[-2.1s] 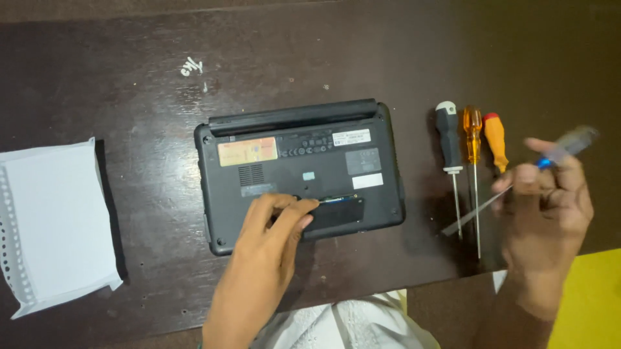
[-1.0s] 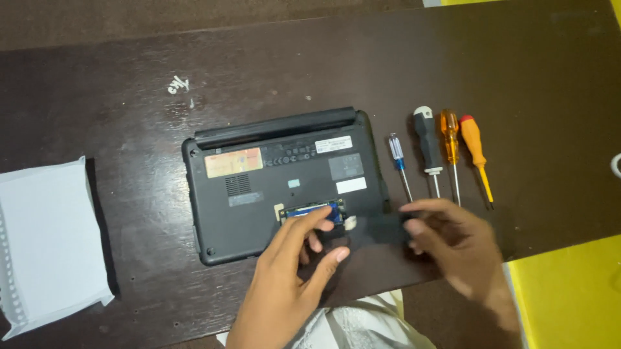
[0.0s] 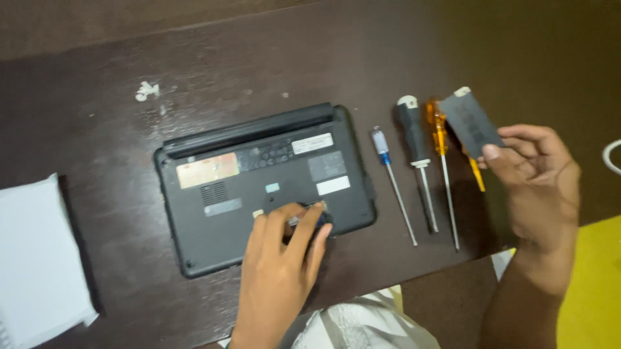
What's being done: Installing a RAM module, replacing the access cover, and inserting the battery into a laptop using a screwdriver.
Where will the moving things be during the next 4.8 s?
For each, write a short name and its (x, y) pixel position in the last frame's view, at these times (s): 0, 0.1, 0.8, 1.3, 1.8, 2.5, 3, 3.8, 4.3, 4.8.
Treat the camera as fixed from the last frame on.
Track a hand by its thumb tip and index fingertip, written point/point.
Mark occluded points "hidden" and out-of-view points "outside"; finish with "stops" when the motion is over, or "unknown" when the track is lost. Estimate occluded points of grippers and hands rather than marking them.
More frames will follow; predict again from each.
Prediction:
black access cover: (472, 124) (464, 122) (356, 59) (341, 45) (334, 43) stops
left hand: (326, 230)/(320, 205) (326, 229)/(323, 205) (324, 233)/(322, 208) (321, 234)/(321, 209) (254, 258)/(243, 237) (287, 252)/(272, 225) (276, 264)/(265, 236) (288, 255)/(269, 226) (284, 233)/(272, 218) (265, 227)/(274, 226)
right hand: (486, 149)/(505, 135) (482, 148)/(497, 134) (385, 48)/(380, 43) (363, 24)/(352, 21) (341, 160)/(320, 142) (325, 241)/(320, 207) (337, 248)/(325, 215) (332, 242)/(331, 214) (332, 246)/(329, 216) (320, 212)/(320, 209)

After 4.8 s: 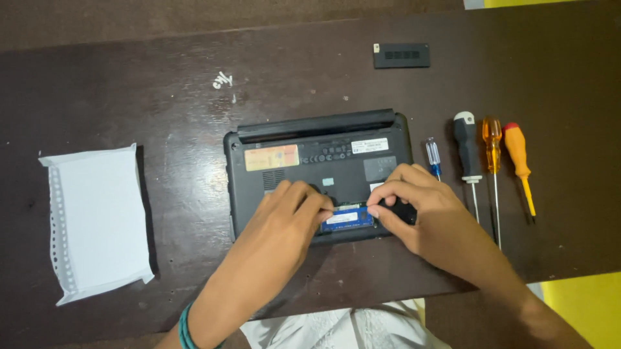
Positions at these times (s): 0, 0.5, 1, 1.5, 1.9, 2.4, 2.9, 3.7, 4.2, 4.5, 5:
blue RAM module: (347, 218) (360, 186) (373, 147) (405, 57) stops
orange screwdriver with red cap: (522, 171) (522, 171) (522, 171) (522, 171) (522, 171) (522, 171) (522, 171) (522, 171) (522, 171) (522, 171) (527, 159)
left hand: (319, 218)/(328, 218) (318, 183)/(333, 194) (340, 142)/(345, 138) (298, 118)/(302, 109) (304, 124)/(304, 113) (304, 125)/(303, 111) (304, 126)/(304, 113) (297, 128)/(300, 118) (264, 147)/(258, 122) (304, 144)/(294, 128) (303, 140)/(294, 125)
right hand: (370, 211)/(371, 208) (376, 203)/(371, 172) (387, 159)/(375, 132) (409, 68)/(407, 50) (408, 69)/(406, 55) (401, 71)/(400, 41) (397, 65)/(396, 42) (405, 74)/(400, 39) (455, 179)/(454, 148) (437, 175)/(443, 157) (529, 156)/(542, 142)

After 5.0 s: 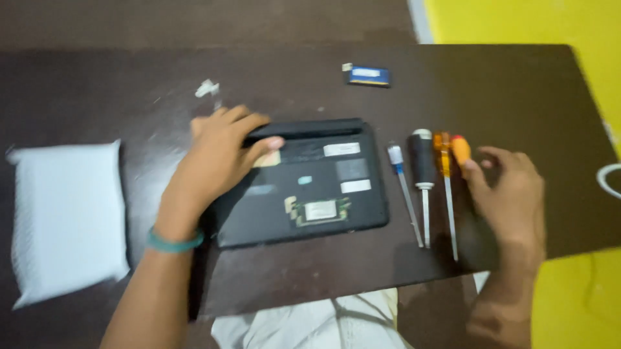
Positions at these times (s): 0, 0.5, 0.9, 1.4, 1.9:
orange screwdriver with red cap: (466, 163) (438, 151) (313, 88) (307, 44) (301, 56)
left hand: (280, 143)/(271, 130) (268, 147)/(263, 137) (253, 146)/(249, 134) (234, 148)/(233, 132) (229, 151)/(237, 136)
right hand: (470, 164)/(479, 153) (478, 144)/(484, 145) (345, 134)/(349, 117) (351, 140)/(346, 131) (357, 144)/(347, 128)

